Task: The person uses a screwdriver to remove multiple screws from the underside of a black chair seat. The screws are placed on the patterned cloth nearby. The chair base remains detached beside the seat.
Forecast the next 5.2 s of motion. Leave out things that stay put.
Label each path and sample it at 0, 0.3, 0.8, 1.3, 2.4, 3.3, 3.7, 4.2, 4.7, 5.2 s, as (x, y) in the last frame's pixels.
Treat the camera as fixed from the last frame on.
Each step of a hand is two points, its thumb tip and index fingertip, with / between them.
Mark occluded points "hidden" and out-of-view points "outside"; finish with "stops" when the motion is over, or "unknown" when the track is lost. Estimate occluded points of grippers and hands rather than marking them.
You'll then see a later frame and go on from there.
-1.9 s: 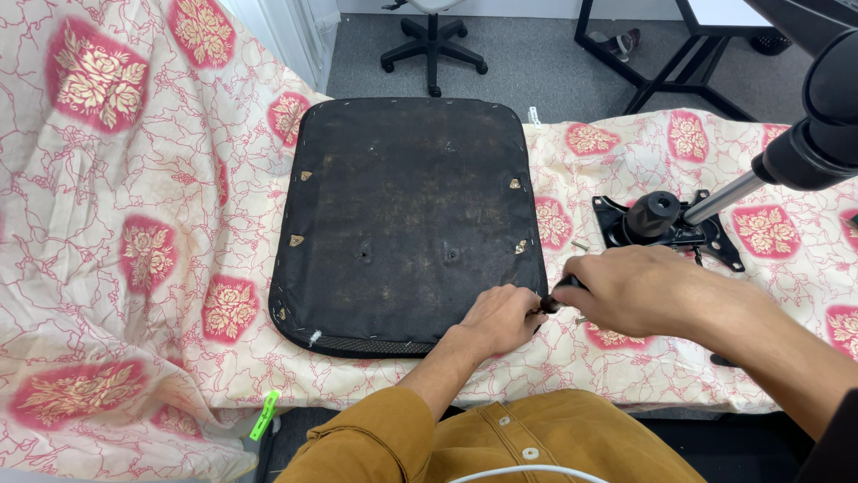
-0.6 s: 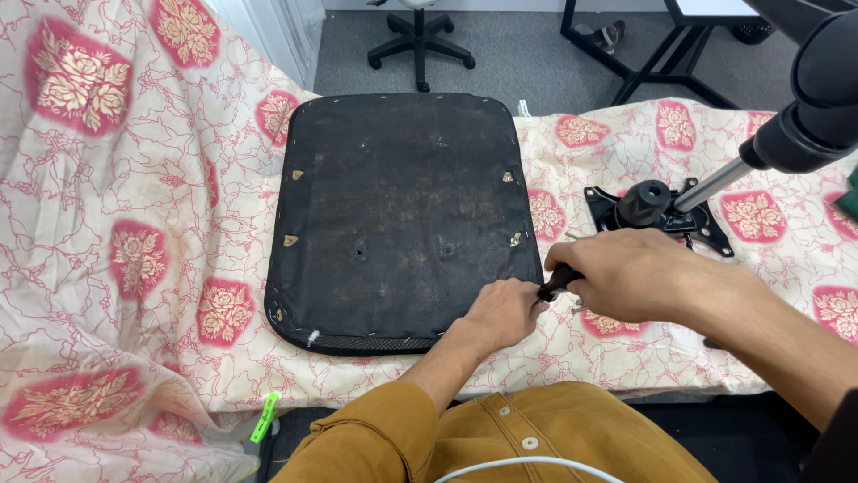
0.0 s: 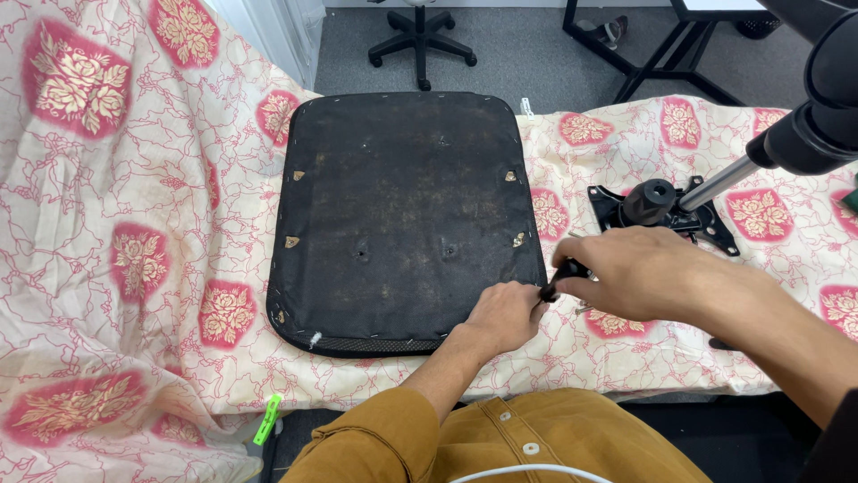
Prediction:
left hand: (544, 306)/(533, 313) (544, 305)/(535, 311) (545, 309)/(541, 311) (543, 311)/(532, 317) (543, 306)/(541, 308) (543, 307)/(551, 313) (538, 307)/(541, 308) stops
right hand: (555, 289)/(564, 271) (557, 274)/(586, 273) (582, 288)/(567, 281) (553, 278)/(566, 282) (566, 276)/(561, 274) (569, 282)/(558, 283) (544, 254)/(578, 279) (562, 282)/(552, 283) (567, 305)/(547, 288) (544, 281)/(569, 292)

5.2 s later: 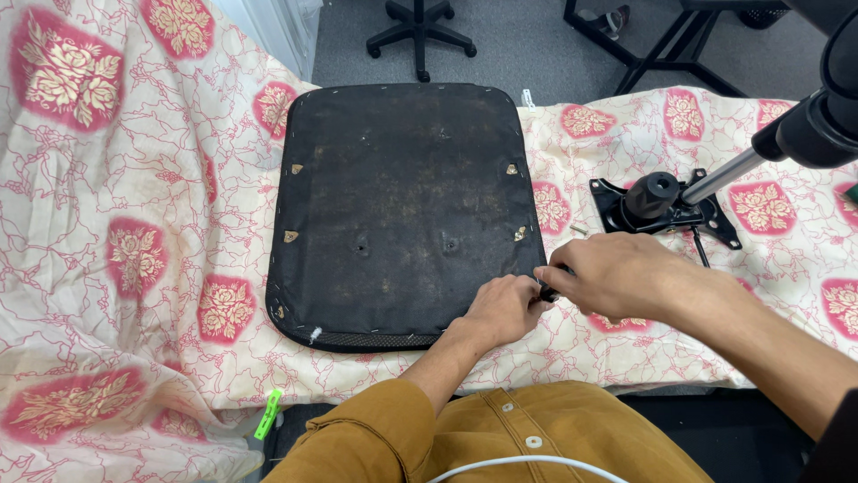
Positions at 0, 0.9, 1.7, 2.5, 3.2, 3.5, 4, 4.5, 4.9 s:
left hand: (548, 305)/(538, 305) (543, 303)/(534, 306) (544, 305)/(530, 304) (542, 303)/(534, 297) (543, 303)/(536, 303) (561, 300)/(546, 286) (567, 310)/(561, 288) (565, 309)/(554, 295) (574, 304)/(556, 285)
right hand: (545, 276)/(570, 287) (564, 293)/(557, 273) (561, 296)/(546, 282) (556, 288)/(569, 286) (559, 298)/(550, 294) (552, 272)/(565, 279) (596, 304)/(572, 286) (559, 293)/(571, 283) (577, 287)/(564, 277)

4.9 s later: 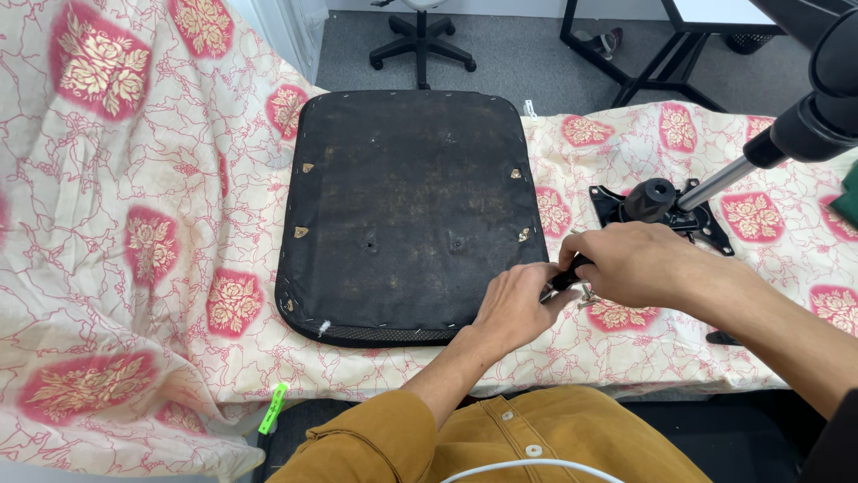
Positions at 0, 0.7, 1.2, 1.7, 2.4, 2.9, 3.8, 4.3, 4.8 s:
left hand: (579, 293)/(561, 276) (579, 299)/(559, 297) (579, 305)/(560, 294) (580, 301)/(561, 291) (581, 295)/(567, 286) (581, 299)/(571, 281) (521, 322)/(528, 305) (515, 325)/(528, 307) (514, 323)/(529, 304)
right hand: (583, 274)/(570, 267) (573, 278)/(564, 278) (589, 296)/(563, 284) (564, 281)/(578, 270) (575, 265)/(599, 279) (587, 272)/(586, 272) (584, 288)/(575, 271) (568, 288)/(590, 300) (589, 274)/(560, 269)

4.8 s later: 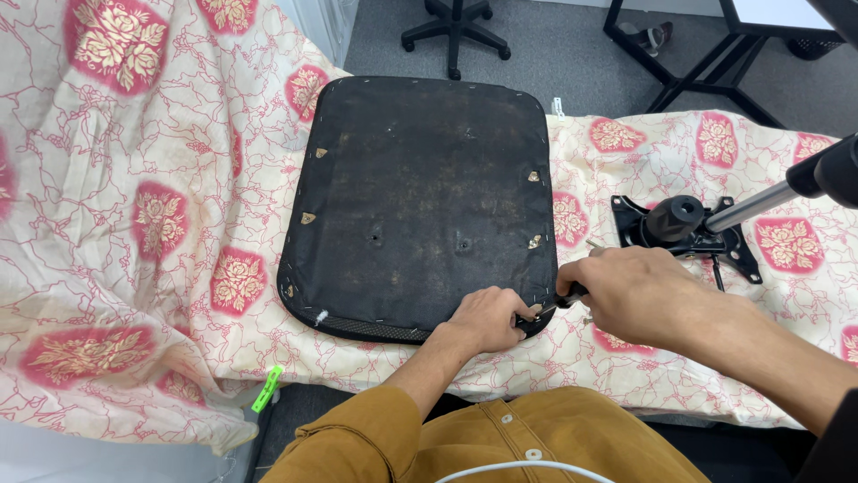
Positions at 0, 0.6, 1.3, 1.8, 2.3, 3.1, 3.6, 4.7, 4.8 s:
black-handled screwdriver: (568, 295) (553, 295) (552, 296) (550, 286) (564, 283) (559, 304) (595, 236) (576, 219) (575, 218)
left hand: (514, 333)/(533, 315) (516, 332)/(530, 321) (512, 332)/(532, 313) (512, 334)/(531, 311) (517, 343)/(530, 315) (512, 336)/(530, 316) (519, 311)/(518, 262) unknown
right hand: (596, 295)/(565, 286) (546, 295)/(556, 292) (571, 300)/(561, 285) (536, 295)/(567, 284) (591, 284)/(565, 265) (555, 284)/(584, 302) (608, 243)/(606, 231) (586, 226)/(585, 214) (584, 226)/(582, 212)

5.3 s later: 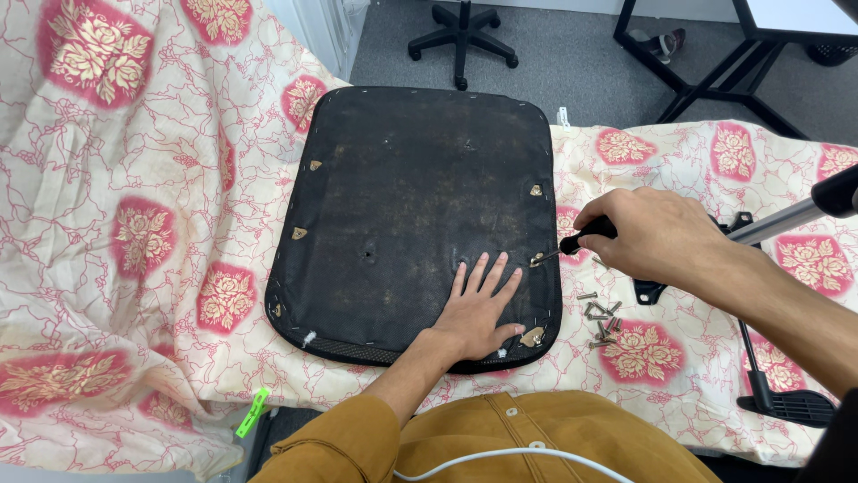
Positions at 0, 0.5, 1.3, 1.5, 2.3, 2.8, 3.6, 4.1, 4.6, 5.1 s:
black-handled screwdriver: (575, 241) (572, 239) (576, 244) (570, 236) (567, 236) (581, 160) (573, 158) (569, 153) (562, 152) (552, 151)
left hand: (521, 330)/(517, 271) (522, 330)/(516, 271) (532, 312)/(522, 253) (536, 308)/(527, 251) (537, 308)/(526, 251) (538, 308)/(536, 253) (537, 307)/(533, 252) stops
right hand: (586, 251)/(586, 235) (585, 248)/(577, 236) (578, 237)/(598, 234) (599, 249)/(581, 236) (574, 222)/(580, 227) (599, 166)/(589, 149) (589, 161)/(580, 147) (588, 154)/(578, 140) (585, 152)/(568, 147) (559, 144)/(560, 141)

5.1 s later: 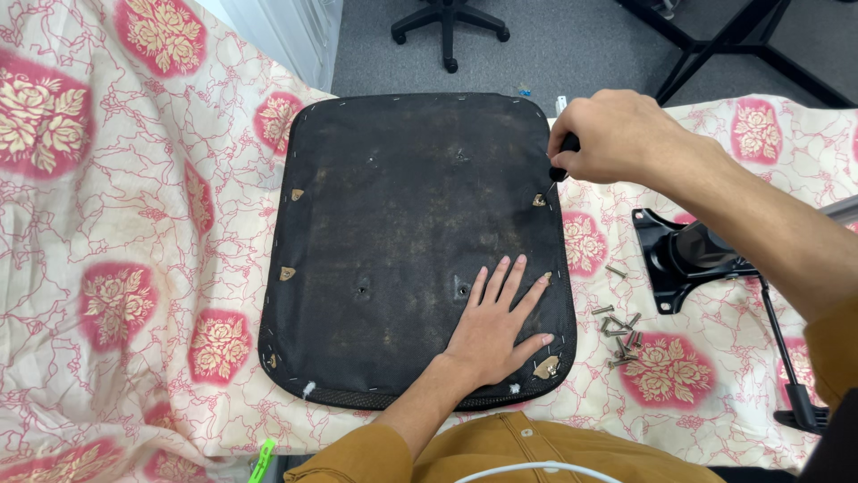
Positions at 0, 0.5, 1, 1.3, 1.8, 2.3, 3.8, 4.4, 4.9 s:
black-handled screwdriver: (559, 169) (590, 173) (588, 245) (566, 269) (544, 301) (475, 275) (446, 266) stops
metal screw: (602, 310) (602, 310) (602, 310) (602, 310) (605, 310) (605, 287) (460, 291) stops
left hand: (550, 339)/(543, 276) (551, 344)/(546, 280) (554, 280)/(545, 244) (537, 291)/(525, 308) (523, 308)/(502, 333) (466, 297)/(453, 329) (441, 291)/(446, 291) stops
right hand: (567, 163)/(567, 157) (603, 143)/(615, 147) (621, 250)/(613, 231) (640, 240)/(618, 247) (610, 320)/(613, 310) (603, 293)/(610, 287) (457, 298)/(471, 292) (452, 307)/(473, 293) (459, 301)/(474, 293)

